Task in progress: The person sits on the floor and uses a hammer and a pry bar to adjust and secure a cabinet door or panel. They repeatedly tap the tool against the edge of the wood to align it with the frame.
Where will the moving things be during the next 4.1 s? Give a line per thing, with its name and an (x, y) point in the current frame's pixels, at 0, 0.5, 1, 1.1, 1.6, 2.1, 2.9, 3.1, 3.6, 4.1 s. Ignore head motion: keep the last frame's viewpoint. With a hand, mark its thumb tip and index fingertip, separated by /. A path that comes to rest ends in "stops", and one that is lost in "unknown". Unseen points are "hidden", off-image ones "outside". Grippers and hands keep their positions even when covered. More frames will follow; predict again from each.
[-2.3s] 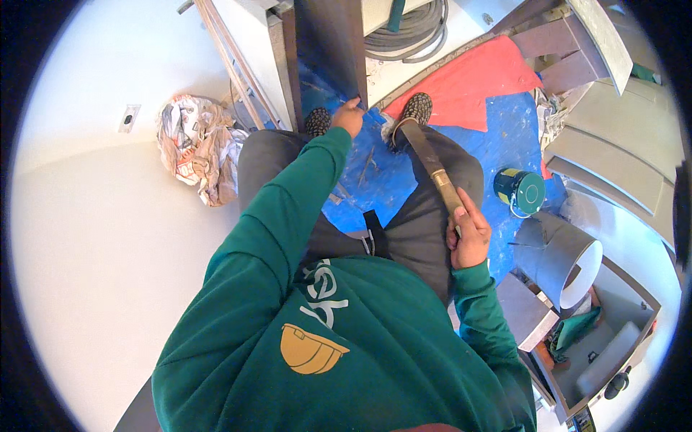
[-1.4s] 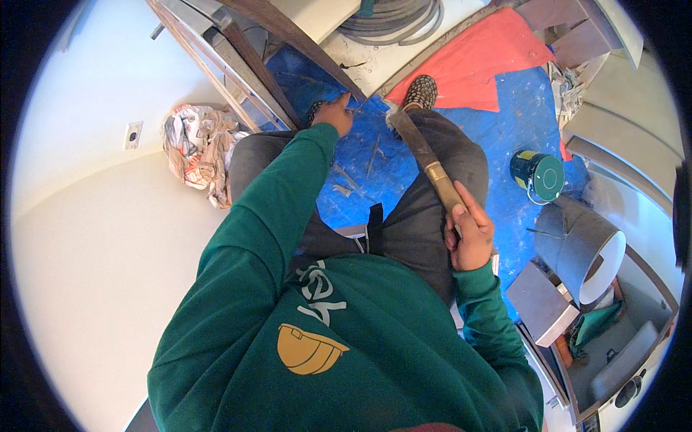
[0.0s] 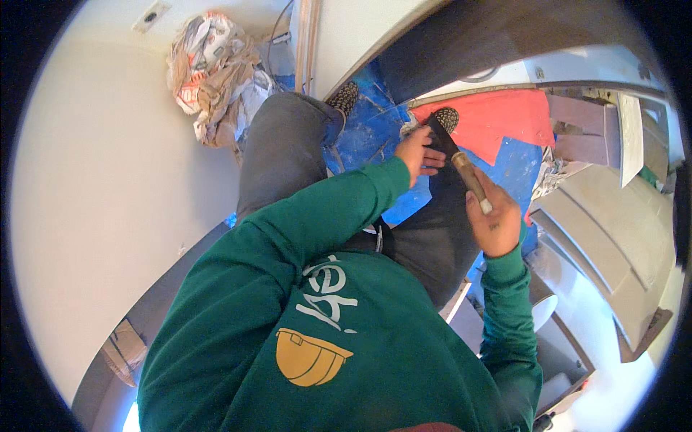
flat metal file with wooden handle: (456, 156) (440, 123) (428, 114) (431, 114) (427, 111) (423, 110) (429, 133) (437, 130) (432, 117) (426, 115)
left hand: (427, 127)/(435, 143) (455, 110)/(451, 112) (447, 108)/(442, 108) (449, 108)/(445, 109) (447, 111)/(448, 115) (441, 108)/(444, 115) (440, 133)/(430, 124) (449, 133)/(435, 121) (451, 116)/(452, 116) (448, 121)/(447, 126)
right hand: (474, 196)/(482, 168) (447, 139)/(449, 117) (434, 127)/(439, 111) (435, 126)/(439, 111) (434, 125)/(438, 109) (428, 123)/(434, 109) (431, 144)/(431, 123) (438, 146)/(444, 124) (433, 128)/(436, 108) (428, 131)/(433, 111)

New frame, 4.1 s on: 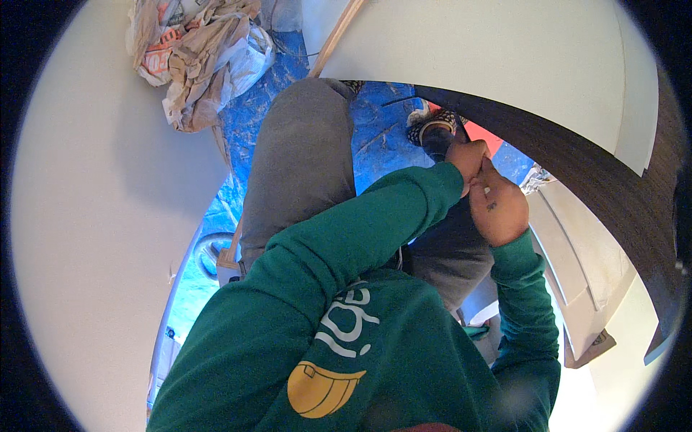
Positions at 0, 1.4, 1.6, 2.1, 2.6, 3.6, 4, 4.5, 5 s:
flat metal file with wooden handle: (469, 147) (466, 140) (465, 138) (445, 135) (471, 179) (478, 200) (479, 204) (467, 171) (472, 154)
dark wood cabinet door: (582, 161) (582, 161) (582, 161) (582, 161) (590, 166) (562, 141) (582, 166) stops
left hand: (486, 154)/(481, 156) (480, 142)/(480, 141) (480, 136)/(483, 144) (461, 136)/(463, 138) (456, 136)/(447, 108) (431, 108)/(424, 90) (439, 132)/(432, 137) (473, 153)/(458, 136) (478, 144)/(471, 132)
right hand: (477, 182)/(484, 155) (472, 170)/(480, 147) (473, 167)/(478, 145) (452, 152)/(454, 145) (480, 202)/(476, 185) (487, 234)/(485, 215) (479, 234)/(482, 213) (472, 208)/(485, 180) (472, 192)/(478, 160)

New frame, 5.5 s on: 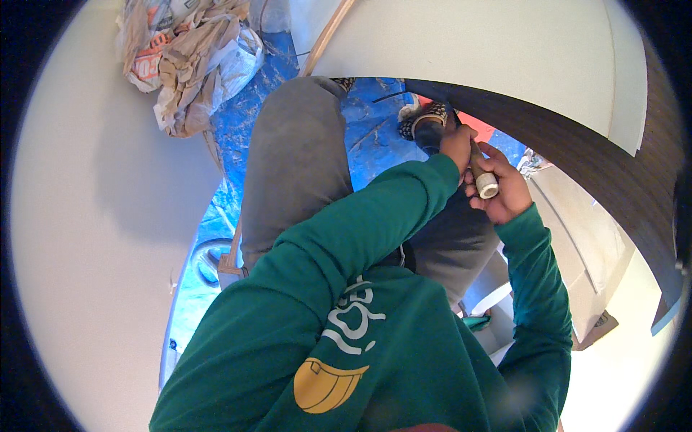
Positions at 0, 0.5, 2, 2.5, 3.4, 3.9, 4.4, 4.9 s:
flat metal file with wooden handle: (468, 143) (467, 146) (460, 146) (454, 141) (451, 137) (439, 133) (430, 134) (465, 155)
left hand: (469, 129)/(467, 124) (475, 137)/(466, 123) (465, 131)/(471, 139) (461, 129)/(465, 135) (456, 124)/(458, 128) (447, 122)/(449, 125) (437, 124)/(439, 125) (473, 139)/(470, 133)
right hand: (481, 156)/(474, 145) (474, 163)/(465, 142) (470, 143)/(455, 136) (465, 140)/(451, 132) (464, 135)/(451, 131) (451, 128)/(440, 127) (439, 132)/(431, 132) (476, 154)/(461, 145)

